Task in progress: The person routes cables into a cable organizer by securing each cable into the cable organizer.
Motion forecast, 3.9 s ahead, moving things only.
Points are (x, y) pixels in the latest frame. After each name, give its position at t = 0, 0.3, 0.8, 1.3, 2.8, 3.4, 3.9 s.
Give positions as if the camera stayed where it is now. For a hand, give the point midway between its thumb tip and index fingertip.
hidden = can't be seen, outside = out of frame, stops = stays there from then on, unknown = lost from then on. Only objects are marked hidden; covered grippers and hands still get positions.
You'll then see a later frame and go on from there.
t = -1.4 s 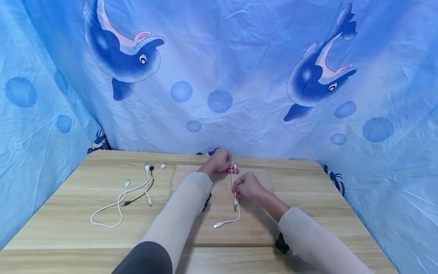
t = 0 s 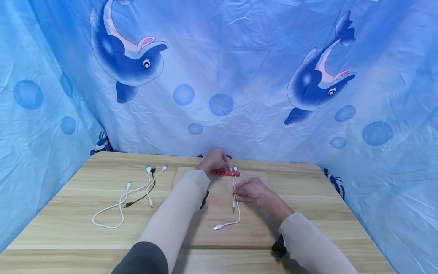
left hand: (224, 167) (220, 163) (205, 160) (182, 163) (160, 169) stops

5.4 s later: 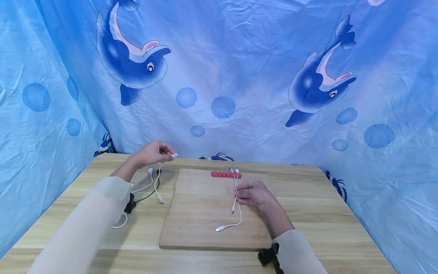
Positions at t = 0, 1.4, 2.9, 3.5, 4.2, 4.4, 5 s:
short white cable: (156, 180) (193, 166) (222, 170) (226, 181) (230, 187) stops
left hand: (169, 158) (203, 146) (220, 152) (222, 162) (225, 168) stops
right hand: (233, 193) (220, 179) (218, 182) (223, 190) (227, 195) stops

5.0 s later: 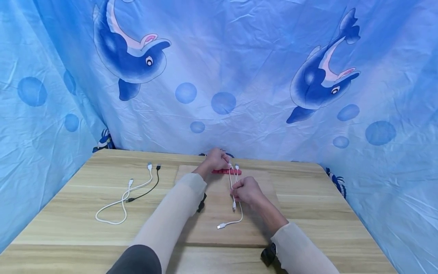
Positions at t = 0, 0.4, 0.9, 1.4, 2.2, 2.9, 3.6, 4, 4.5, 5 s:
left hand: (226, 166) (226, 167) (225, 167) (221, 165) (202, 162) (173, 161) (153, 163) (154, 165) (156, 166) (160, 166)

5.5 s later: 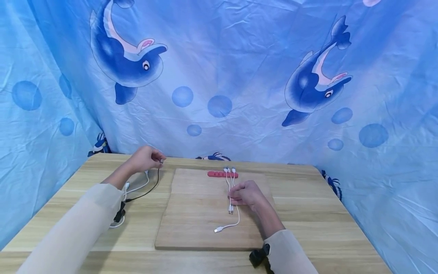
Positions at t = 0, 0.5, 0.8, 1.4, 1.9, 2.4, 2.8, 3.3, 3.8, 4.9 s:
short black cable: (152, 189) (151, 184) (154, 178) (166, 171) (179, 168) (197, 170) (204, 172) (207, 177) (213, 181) (225, 188)
left hand: (159, 163) (162, 158) (164, 153) (176, 144) (186, 141) (195, 144) (197, 144) (200, 146) (208, 150) (220, 164)
right hand: (225, 195) (225, 193) (227, 188) (218, 183) (204, 180) (198, 173) (198, 175) (201, 179) (208, 182) (222, 193)

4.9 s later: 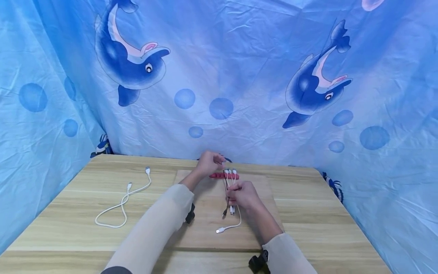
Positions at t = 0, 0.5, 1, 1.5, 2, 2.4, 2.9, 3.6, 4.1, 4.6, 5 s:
left hand: (221, 166) (221, 168) (220, 169) (222, 170) (222, 170) (222, 170) (220, 170) (222, 170) (217, 168) (205, 166) (191, 166)

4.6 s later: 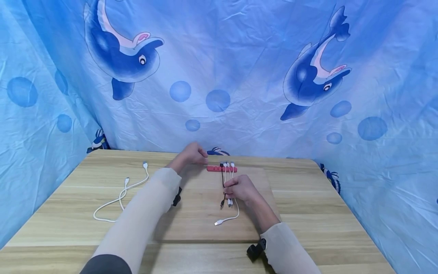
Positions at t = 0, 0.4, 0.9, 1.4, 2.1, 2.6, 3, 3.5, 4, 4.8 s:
long white cable: (116, 201) (116, 201) (116, 201) (116, 201) (119, 199) (119, 199) (121, 198) (124, 196) (123, 191) (133, 192)
left hand: (203, 160) (188, 160) (164, 160) (146, 162) (137, 164) (140, 164) (140, 165) (142, 159) (147, 151) (158, 139)

